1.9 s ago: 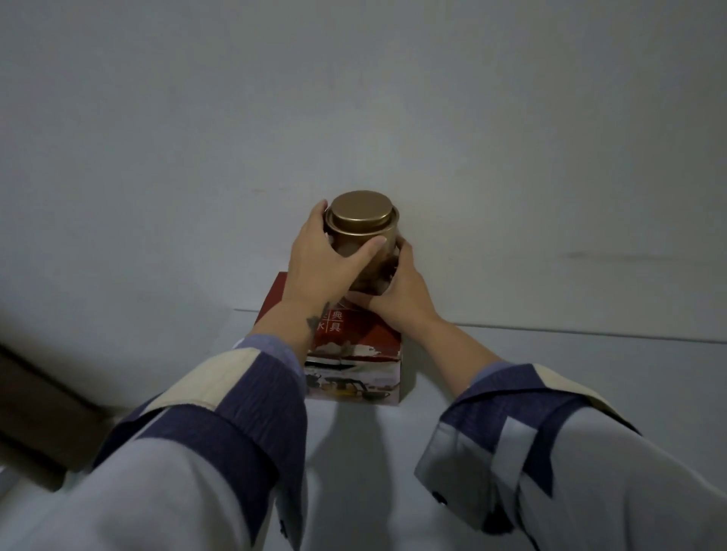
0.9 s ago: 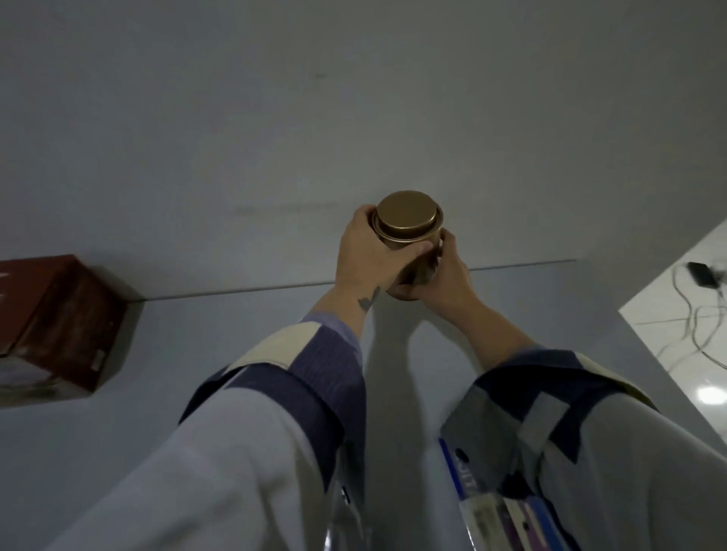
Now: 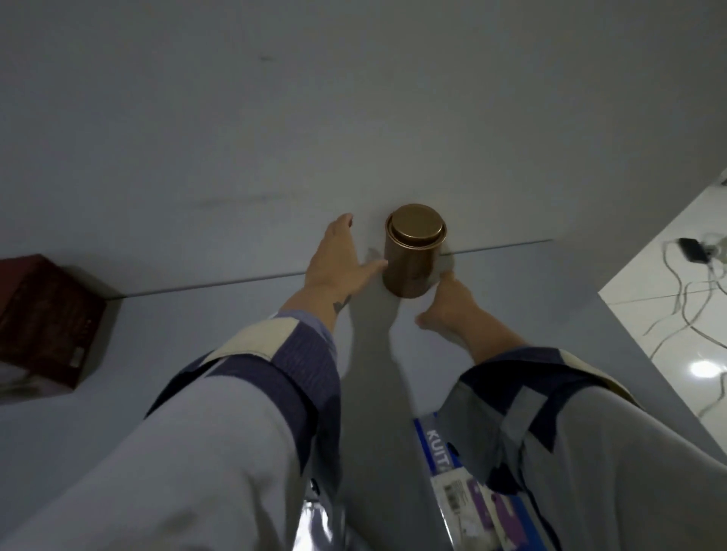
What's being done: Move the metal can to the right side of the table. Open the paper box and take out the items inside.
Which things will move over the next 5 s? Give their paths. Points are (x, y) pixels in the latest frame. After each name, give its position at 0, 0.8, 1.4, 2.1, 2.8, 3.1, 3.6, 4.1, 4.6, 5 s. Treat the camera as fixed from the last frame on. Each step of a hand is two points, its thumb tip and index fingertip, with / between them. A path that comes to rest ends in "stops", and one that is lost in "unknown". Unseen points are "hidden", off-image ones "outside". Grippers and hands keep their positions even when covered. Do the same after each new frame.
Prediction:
red cardboard box: (45, 327) (45, 327) (14, 327) outside (13, 347) outside outside outside outside outside
left hand: (387, 258)/(347, 211) outside outside outside outside outside outside outside outside outside
right hand: (414, 323)/(444, 278) outside/(54, 290) outside outside outside/(6, 231) outside outside (4, 373)/outside (3, 351)/(36, 353) outside

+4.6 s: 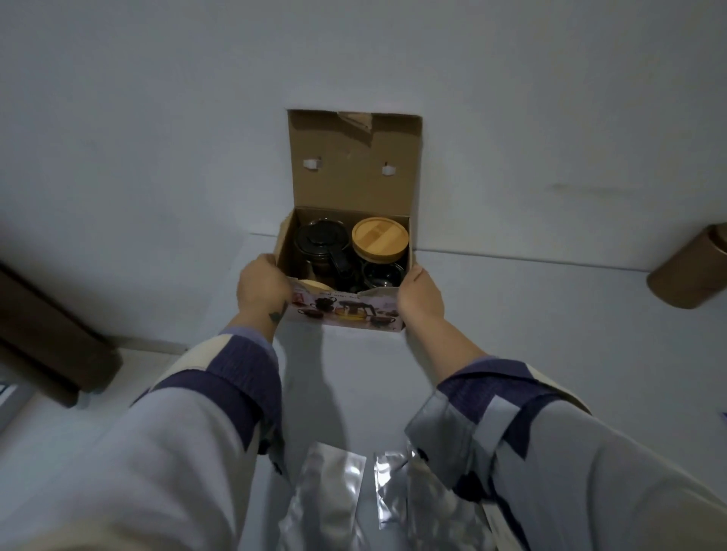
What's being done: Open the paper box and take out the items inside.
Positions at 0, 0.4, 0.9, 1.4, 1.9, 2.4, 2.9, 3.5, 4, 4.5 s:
round wooden coaster: (379, 239) (373, 235) (369, 228) (478, 221) (634, 277) (605, 275) (615, 275) (606, 279) stops
left hand: (274, 259)/(274, 263) (335, 274)/(282, 262) (331, 271)/(283, 260) (399, 232)/(365, 228) (566, 351)/(528, 302) (556, 357)/(525, 300) (541, 341)/(523, 294) (341, 257)/(344, 224) (296, 277)/(296, 245) (291, 275)/(292, 239)
right hand: (424, 266)/(413, 275) (389, 243)/(398, 218) (354, 249)/(383, 227) (441, 236)/(464, 213) (601, 289)/(621, 271) (581, 290)/(600, 270) (587, 294)/(599, 279) (423, 255)/(413, 248) (310, 277)/(306, 268) (308, 279)/(310, 278)

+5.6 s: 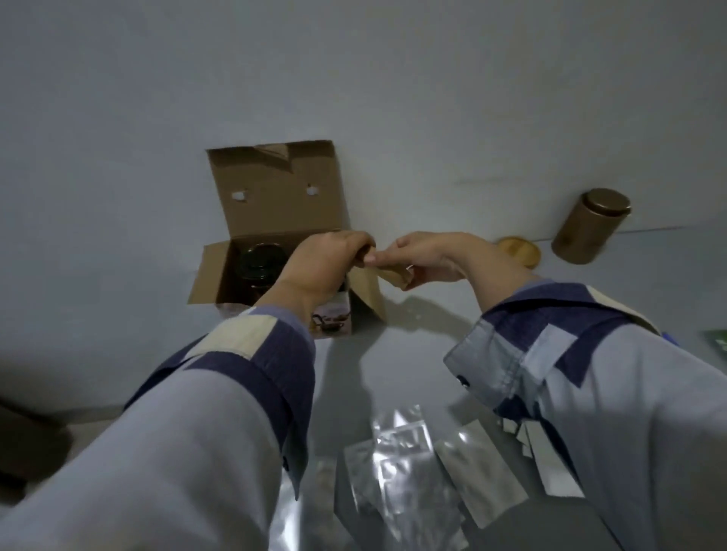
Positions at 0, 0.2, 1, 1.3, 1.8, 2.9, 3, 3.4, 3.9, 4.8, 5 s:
round wooden coaster: (393, 275) (448, 274) (450, 257) stops
glass cup with black handle: (323, 279) (323, 279) (323, 279) (323, 279) (323, 279) (312, 270) (314, 263) (392, 265) (490, 318) stops
left hand: (359, 261)/(372, 245) (414, 259)/(427, 232) (425, 339)/(396, 296) (425, 339)/(396, 295) (381, 278)/(388, 256) (278, 292)/(268, 255) (275, 297)/(269, 257) (319, 280)/(306, 250) (433, 360)/(409, 325) (372, 301)/(375, 293) (309, 280)/(309, 262)
right hand: (362, 264)/(380, 271) (418, 268)/(429, 266) (438, 269)/(450, 257) (434, 267)/(445, 256) (422, 254)/(427, 231) (301, 290)/(328, 255) (301, 275)/(329, 242) (375, 268)/(411, 240) (469, 320)/(505, 299) (424, 288)/(431, 268) (365, 271)/(361, 261)

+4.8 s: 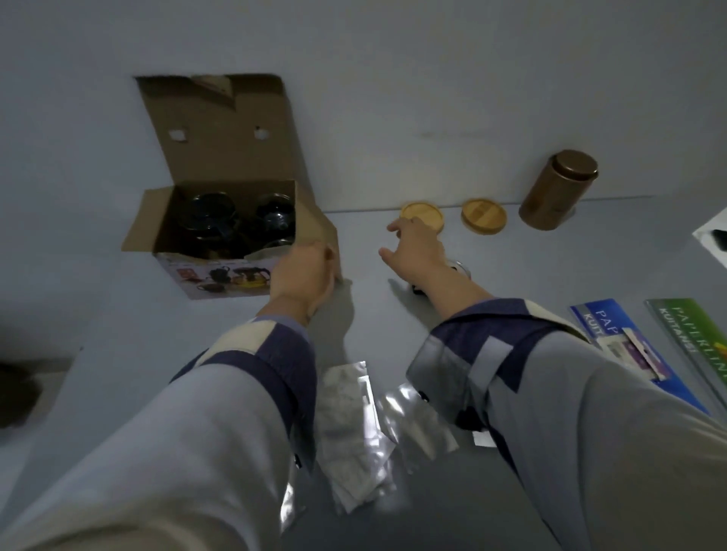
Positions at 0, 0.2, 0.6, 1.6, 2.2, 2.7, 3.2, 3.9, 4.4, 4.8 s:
glass cup with black handle: (276, 244) (274, 243) (270, 240) (280, 231) (351, 223) (457, 294) (450, 316) (443, 324) stops
left hand: (323, 258)/(328, 250) (254, 233)/(256, 214) (236, 249)/(209, 214) (235, 249)/(210, 213) (255, 236)/(237, 204) (395, 324)/(381, 285) (402, 363)/(380, 311) (321, 258)/(318, 244) (238, 236)/(213, 204) (241, 240)/(213, 203)
right hand: (379, 247)/(389, 227) (316, 226)/(314, 216) (258, 243)/(277, 236) (246, 236)/(274, 212) (319, 227)/(369, 197) (441, 303)/(481, 278) (434, 325)/(470, 302) (385, 245)/(421, 219) (265, 226)/(285, 196) (259, 230)/(289, 200)

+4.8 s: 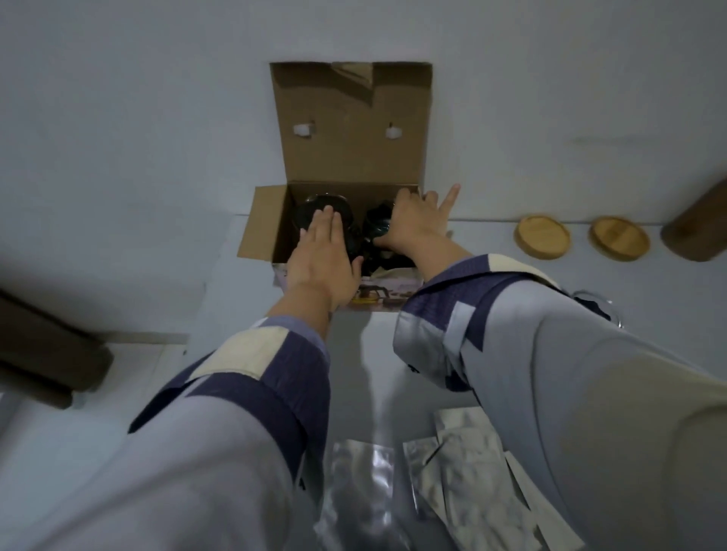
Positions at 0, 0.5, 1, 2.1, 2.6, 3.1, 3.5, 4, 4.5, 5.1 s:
glass cup with black handle: (384, 223) (425, 181) (574, 229) (656, 309) (662, 309) (668, 309) stops
glass cup with black handle: hidden (394, 239) (394, 239) (394, 239) (394, 239) (394, 239) (382, 242) (380, 234) (448, 193) (676, 289)
left hand: (359, 251)/(330, 206) (362, 257)/(334, 206) (469, 283)/(464, 236) (520, 360)/(509, 309) (469, 277)/(459, 264) (364, 244)/(342, 205) (356, 243)/(334, 204) (358, 245)/(337, 202) (359, 248)/(338, 204) (517, 331)/(508, 284)
right hand: (372, 238)/(403, 205) (403, 198)/(448, 157) (548, 242)/(601, 211) (626, 328)/(685, 299) (604, 271)/(637, 219) (429, 232)/(425, 200) (383, 242)/(385, 215) (389, 239)/(374, 196) (425, 219)/(465, 160) (626, 298)/(689, 255)

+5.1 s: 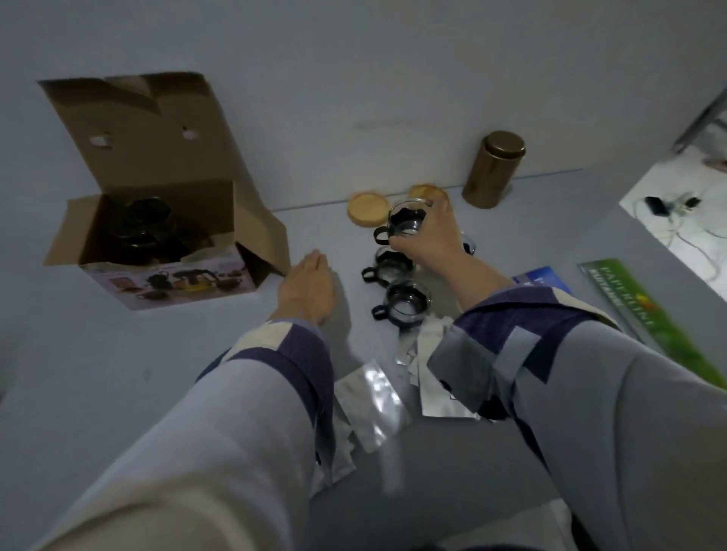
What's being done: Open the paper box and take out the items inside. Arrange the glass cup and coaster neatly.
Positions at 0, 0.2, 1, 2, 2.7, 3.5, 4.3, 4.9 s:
red cardboard box: (168, 241) (168, 241) (168, 241) (168, 241) (168, 241) (168, 241) (168, 241) (146, 249)
glass cup with black handle: (409, 223) (451, 244) (465, 282) (427, 282) stops
glass teapot with black lid: (145, 227) (145, 227) (145, 227) (145, 227) (145, 212) (284, 202) (291, 214) (292, 218)
left hand: (328, 285)/(318, 248) (360, 324)/(344, 283) (363, 331)/(348, 291) (146, 253)/(83, 223) (152, 257)/(83, 223) (154, 258)/(84, 224) (148, 250)/(86, 223) (88, 267)/(62, 270)
right hand: (389, 238)/(430, 198) (429, 261)/(465, 227) (437, 297)/(477, 264) (155, 228)/(171, 225) (157, 206)/(173, 218) (290, 195)/(308, 202) (283, 210)/(304, 207) (223, 248)/(236, 265)

